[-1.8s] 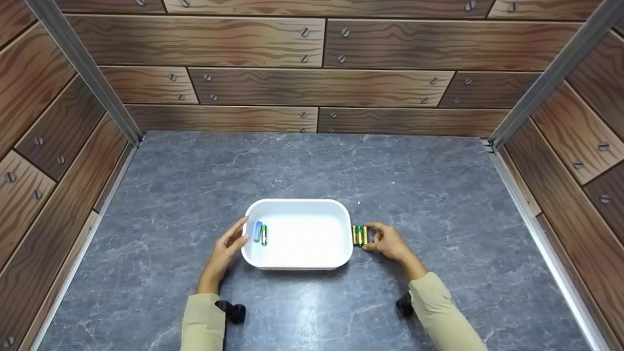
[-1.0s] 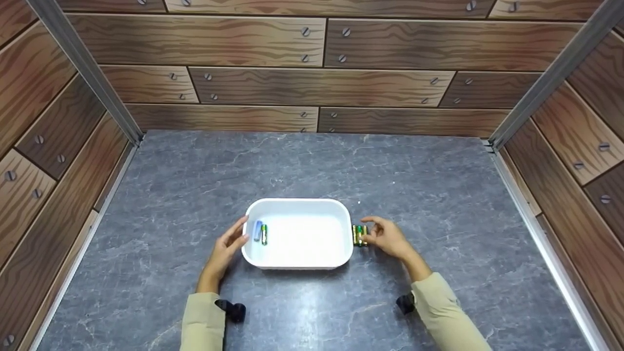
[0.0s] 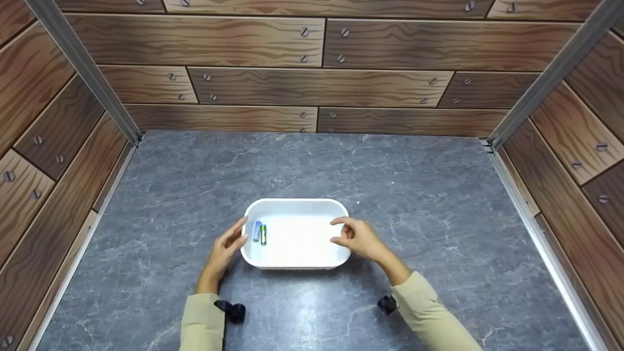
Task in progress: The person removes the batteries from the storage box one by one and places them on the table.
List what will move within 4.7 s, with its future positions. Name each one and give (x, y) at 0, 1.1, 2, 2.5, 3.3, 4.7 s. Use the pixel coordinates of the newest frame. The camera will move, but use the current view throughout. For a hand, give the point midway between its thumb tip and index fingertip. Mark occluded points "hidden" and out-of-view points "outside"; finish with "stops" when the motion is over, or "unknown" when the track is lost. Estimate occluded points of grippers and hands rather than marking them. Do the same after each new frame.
green and gold battery: (263, 234) (263, 234) (263, 234) (263, 234) (263, 235) (276, 227)
right hand: (339, 235) (302, 251) (281, 244) (276, 237) (274, 239) (285, 232)

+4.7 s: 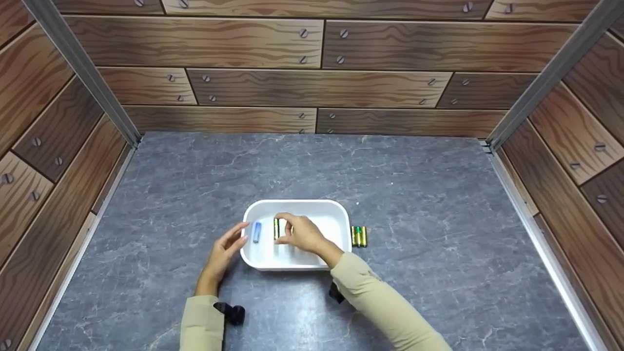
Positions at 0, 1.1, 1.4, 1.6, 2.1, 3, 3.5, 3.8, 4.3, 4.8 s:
green and gold battery: (276, 228) (308, 225) (321, 223) (328, 223) (344, 222) (361, 229) (368, 234) stops
right hand: (284, 233) (315, 231) (327, 228) (334, 228) (350, 227) (367, 233) (376, 237) stops

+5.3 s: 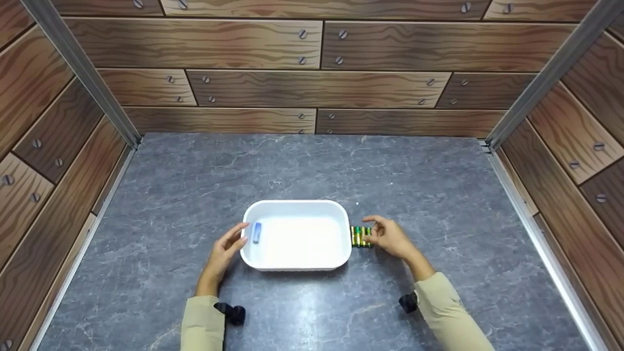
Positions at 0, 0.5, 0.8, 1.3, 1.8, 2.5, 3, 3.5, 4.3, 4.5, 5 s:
right hand: (370, 233) (356, 233) (346, 236) (328, 238) (308, 240) (289, 243) (278, 241) (271, 237) stops

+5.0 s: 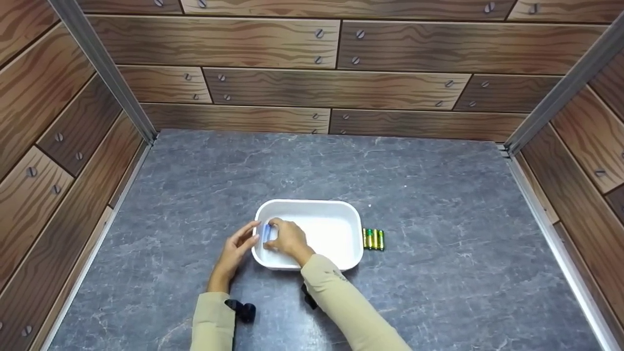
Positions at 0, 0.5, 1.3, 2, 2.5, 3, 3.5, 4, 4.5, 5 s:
light blue battery: (267, 233) (269, 234) (285, 233) (300, 234) (311, 235) (327, 230) (338, 231) (352, 230) (367, 228) (379, 234)
right hand: (278, 237) (280, 239) (294, 238) (308, 239) (319, 240) (334, 235) (345, 236) (359, 235) (374, 233) (388, 238)

